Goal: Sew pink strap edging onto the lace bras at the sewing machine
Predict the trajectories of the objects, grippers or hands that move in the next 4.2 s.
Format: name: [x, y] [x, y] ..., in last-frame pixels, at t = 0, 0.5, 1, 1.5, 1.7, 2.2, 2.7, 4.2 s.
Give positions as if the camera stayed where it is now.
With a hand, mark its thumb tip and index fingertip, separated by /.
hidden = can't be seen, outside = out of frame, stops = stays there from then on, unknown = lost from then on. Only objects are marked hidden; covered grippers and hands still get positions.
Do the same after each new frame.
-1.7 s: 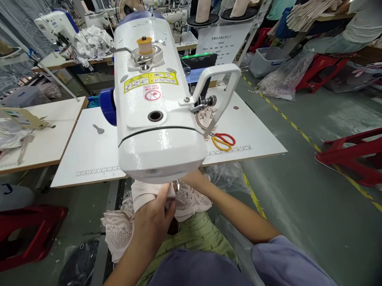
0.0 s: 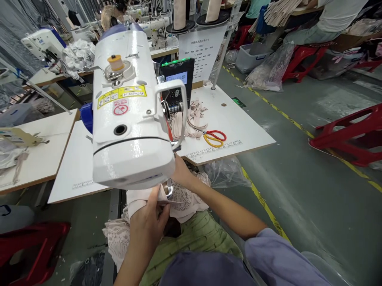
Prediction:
pink lace bra with band: [156, 200] [167, 213] [174, 230] [168, 220] [170, 219] [174, 211] [175, 209] [168, 224]
red and yellow scissors: [213, 137] [213, 137] [213, 137] [213, 137] [213, 137] [213, 137] [222, 147] [195, 228]
left hand: [166, 203]/[157, 185] [195, 236]/[174, 208] [176, 224]/[177, 230] [170, 215]/[174, 228] [169, 216]/[174, 225] [167, 210]/[166, 220] [165, 211]/[167, 212] [166, 213]/[168, 223]

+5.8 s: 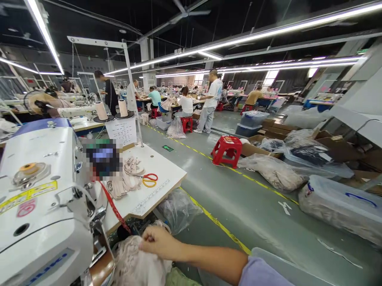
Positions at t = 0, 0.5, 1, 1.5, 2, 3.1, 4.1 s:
pink lace bra with band: [137, 262] outside outside outside outside outside outside
right hand: [137, 249]/[142, 249] [112, 281]/[114, 285] [106, 245]/[105, 244] [103, 241]/[99, 244] [99, 243]/[100, 242] [109, 234]/[109, 235] [118, 275]/[119, 270]

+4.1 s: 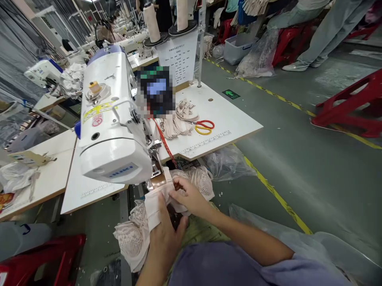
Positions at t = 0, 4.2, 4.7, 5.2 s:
bundle of pink bras with straps: [196, 183] [94, 175] [97, 163] [97, 163]
stack of pink lace bras: [133, 237] [133, 237] [137, 238] [140, 241]
left hand: [179, 215]/[158, 193] [63, 189]/[67, 188] [101, 253]/[103, 253] [139, 249]/[133, 245]

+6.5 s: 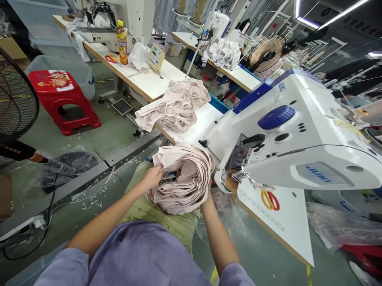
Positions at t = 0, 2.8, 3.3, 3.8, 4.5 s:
stack of pink lace bras: [181, 179] [166, 163] stops
pink lace bra: hidden [183, 208] [234, 234] [229, 223] [236, 226]
left hand: [166, 171]/[167, 172] [181, 187]/[175, 188] [233, 214]/[220, 217] [224, 211]/[208, 214] [241, 215]/[230, 221]

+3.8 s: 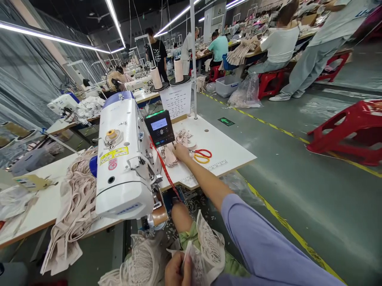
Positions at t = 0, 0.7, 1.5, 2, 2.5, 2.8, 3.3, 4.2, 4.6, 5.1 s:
pink lace bra: [204, 250] [196, 272] [171, 234] [168, 241] [167, 250] [166, 249] [167, 243] [167, 241] [167, 242] [169, 237]
pink strap: hidden [187, 233] [169, 209] hidden hidden hidden hidden hidden hidden hidden
left hand: [188, 254]/[190, 271] [188, 254]/[193, 270] [159, 229]/[161, 216] [160, 229]/[161, 215] [157, 229]/[163, 223] [160, 231]/[166, 222] [161, 226]/[167, 218] [160, 220]/[165, 216] [160, 220]/[165, 215] [158, 226]/[162, 218]
right hand: [171, 148]/[173, 148] [183, 217]/[180, 223] [167, 201]/[169, 203] [161, 197]/[162, 197] [161, 197]/[160, 200] [162, 198]/[162, 200] [161, 198]/[160, 200] stops

